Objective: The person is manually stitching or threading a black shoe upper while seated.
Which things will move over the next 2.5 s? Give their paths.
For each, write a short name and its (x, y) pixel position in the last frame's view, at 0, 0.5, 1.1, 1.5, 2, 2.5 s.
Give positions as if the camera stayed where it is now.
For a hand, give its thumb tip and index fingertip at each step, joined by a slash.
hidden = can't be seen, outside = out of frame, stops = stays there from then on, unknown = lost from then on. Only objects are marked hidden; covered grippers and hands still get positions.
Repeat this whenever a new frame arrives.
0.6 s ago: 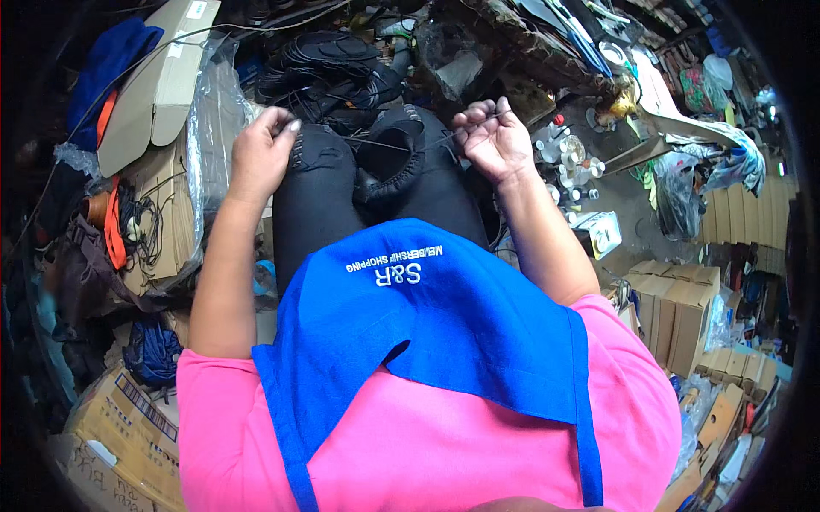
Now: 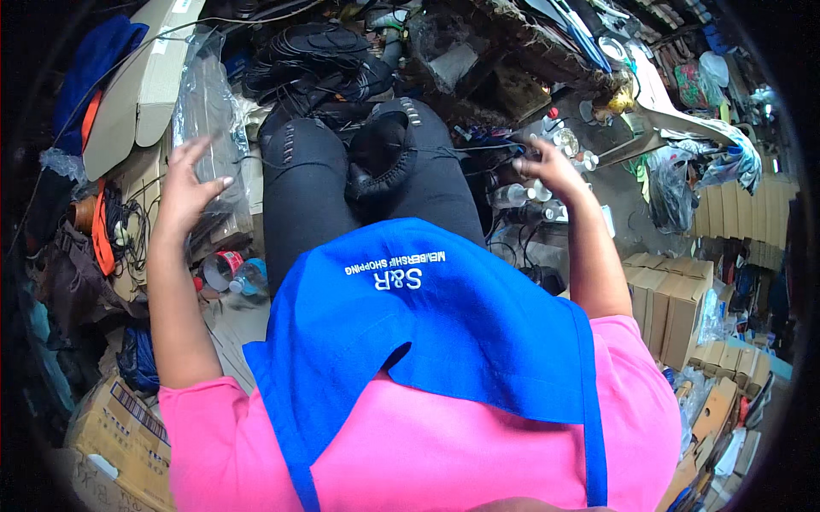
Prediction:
black stitching thread with needle: (451, 151) (425, 166) (421, 151) (419, 167) (409, 154) (409, 155)
left hand: (237, 159)/(231, 134) (382, 197)/(381, 172) (394, 135)/(398, 124) (412, 149)/(404, 144) (384, 144)/(399, 138) (379, 146)/(399, 140)
right hand: (506, 155)/(505, 133) (402, 141)/(412, 151) (426, 143)/(437, 141) (433, 177)/(450, 180) (440, 161)/(421, 145) (437, 160)/(426, 149)

